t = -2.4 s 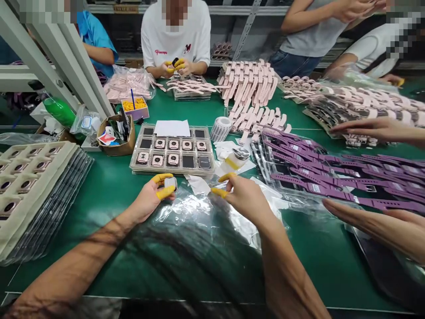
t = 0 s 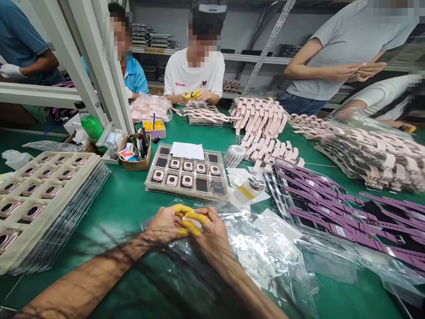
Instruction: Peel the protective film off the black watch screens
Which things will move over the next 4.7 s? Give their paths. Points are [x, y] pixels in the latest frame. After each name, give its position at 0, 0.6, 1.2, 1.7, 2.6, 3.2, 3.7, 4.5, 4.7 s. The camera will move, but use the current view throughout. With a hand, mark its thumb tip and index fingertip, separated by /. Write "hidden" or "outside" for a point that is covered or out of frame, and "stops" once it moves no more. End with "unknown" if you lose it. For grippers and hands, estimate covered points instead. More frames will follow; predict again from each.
pink smartwatch body with black screen: [184, 219] [183, 219] [186, 220] [149, 176] [153, 182] [192, 226] [195, 228] [195, 230] [193, 227]
small white wiping cloth: [193, 225] hidden hidden [223, 210] stops
small screen protector film: hidden hidden hidden hidden hidden [203, 224] [196, 228] [195, 230] [193, 226]
left hand: [192, 238]/[193, 218] [193, 235]/[194, 214] [194, 236]/[192, 213] [159, 180]/[150, 171] [164, 190]/[155, 175] [197, 245]/[197, 219] [198, 246]/[197, 224] [201, 248]/[197, 224] [201, 237]/[195, 225]
right hand: [188, 222]/[185, 217] [191, 217]/[190, 216] [198, 213]/[197, 214] [161, 220]/[163, 211] [163, 230]/[150, 228] [207, 223]/[206, 220] [198, 227]/[202, 224] [194, 229]/[200, 226] [207, 213]/[207, 210]

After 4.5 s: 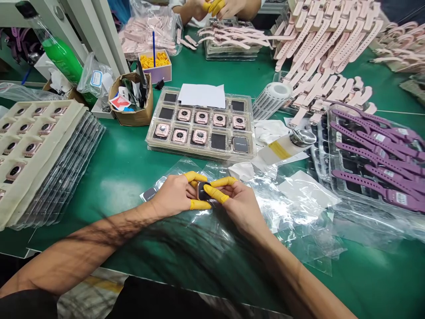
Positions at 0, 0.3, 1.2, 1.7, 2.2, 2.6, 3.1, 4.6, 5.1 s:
pink smartwatch body with black screen: [204, 191] [202, 187] [219, 140] stops
pink smartwatch body with black screen: [199, 137] [199, 137] [195, 128] [185, 159] [198, 193] [184, 172] [191, 184] hidden [191, 217]
small white wiping cloth: [242, 170] [242, 170] [242, 170] [242, 170] [242, 170] [242, 170] hidden [307, 133] [299, 133]
small screen protector film: [205, 191] [202, 186] [219, 140] stops
left hand: [210, 209]/[206, 184] [211, 199]/[205, 185] [192, 140]/[198, 135] [197, 150]/[196, 152] [215, 209]/[203, 191] [203, 186]/[187, 165] [200, 201]/[199, 179] unknown
right hand: [203, 190]/[211, 187] [221, 172]/[220, 169] unknown

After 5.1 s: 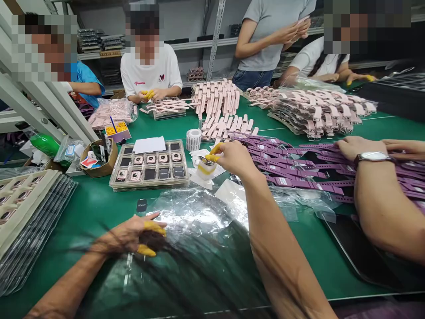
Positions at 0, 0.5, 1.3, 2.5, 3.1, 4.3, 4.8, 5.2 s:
pink smartwatch body with black screen: [153, 240] [154, 224] [155, 204] [157, 201] [154, 202] [138, 190] stops
small white wiping cloth: [210, 159] [209, 159] hidden hidden hidden [182, 194] stops
right hand: [212, 156]/[211, 155] [211, 157]/[211, 156] [150, 197]/[152, 200] [158, 187]/[161, 187] [157, 190]/[161, 191] [154, 208]/[157, 207] [161, 218]/[153, 219] unknown

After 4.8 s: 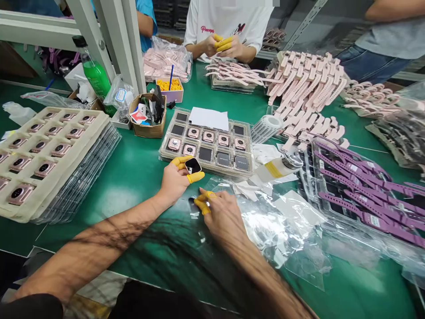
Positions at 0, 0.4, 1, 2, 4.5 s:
pink smartwatch body with black screen: [193, 166] [194, 167] [210, 192] [211, 194] [223, 152]
pink smartwatch body with black screen: [189, 151] [189, 151] [189, 151] [189, 151] [204, 192]
small screen protector film: [193, 203] [202, 199] [217, 192] [212, 194] [223, 152]
left hand: [208, 178]/[192, 160] [208, 178]/[193, 160] [215, 208]/[215, 186] [212, 207]/[214, 189] [220, 203]/[204, 189]

